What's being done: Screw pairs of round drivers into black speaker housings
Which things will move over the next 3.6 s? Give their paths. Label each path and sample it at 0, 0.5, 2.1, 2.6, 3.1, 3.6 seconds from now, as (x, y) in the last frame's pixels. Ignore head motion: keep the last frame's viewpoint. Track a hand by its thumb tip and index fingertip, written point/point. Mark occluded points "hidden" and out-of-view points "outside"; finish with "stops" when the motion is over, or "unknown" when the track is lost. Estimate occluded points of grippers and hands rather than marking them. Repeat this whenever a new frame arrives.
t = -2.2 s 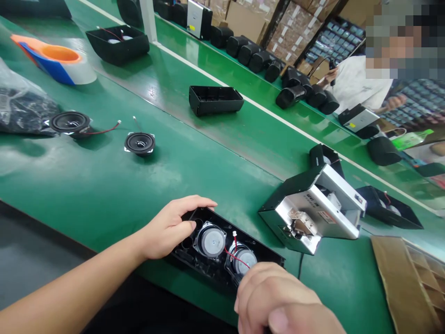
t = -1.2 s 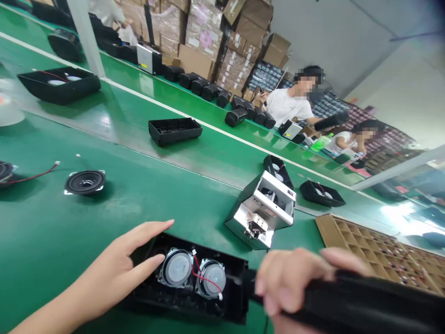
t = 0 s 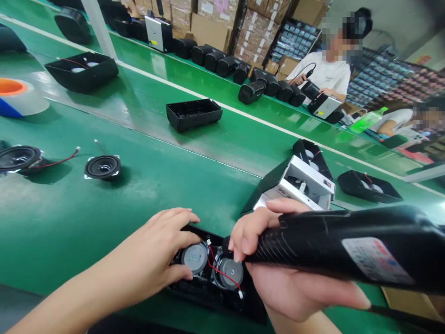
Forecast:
black electric screwdriver: (334, 244) (297, 226) (259, 229) outside (390, 206) outside
black speaker housing with two drivers: (212, 271) (212, 272) (203, 267) (208, 264) (209, 266) (213, 266)
left hand: (183, 271)/(200, 249) (187, 273)/(200, 253) (182, 263)/(199, 245) (181, 257)/(193, 238) (184, 259)/(196, 239) (186, 271)/(198, 247)

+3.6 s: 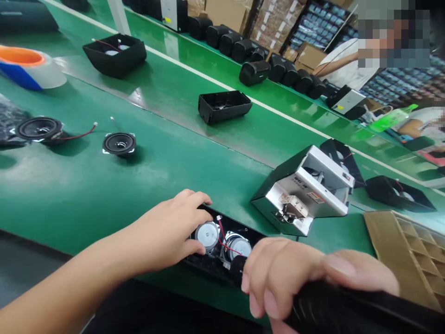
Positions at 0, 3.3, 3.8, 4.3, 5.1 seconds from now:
black electric screwdriver: (341, 306) outside outside outside hidden
black speaker housing with two drivers: (221, 246) (214, 246) (230, 244) (230, 245) (227, 253)
left hand: (195, 248)/(207, 227) (186, 251)/(199, 201) (200, 248)/(205, 199) (199, 247)/(206, 199) (202, 266)/(205, 197)

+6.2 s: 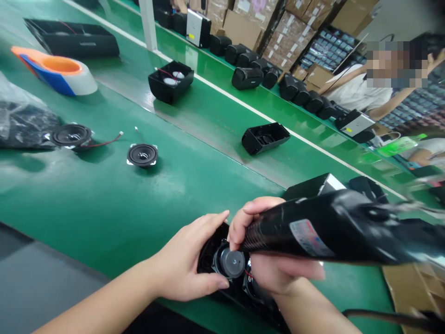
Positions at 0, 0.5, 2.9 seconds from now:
black electric screwdriver: (306, 230) (276, 229) hidden
black speaker housing with two drivers: (240, 276) (218, 253) (237, 277)
left hand: (232, 293)/(234, 219) (220, 298)/(226, 218) (221, 310)/(226, 213)
right hand: (328, 289)/(252, 213) (290, 274)/(245, 220) unknown

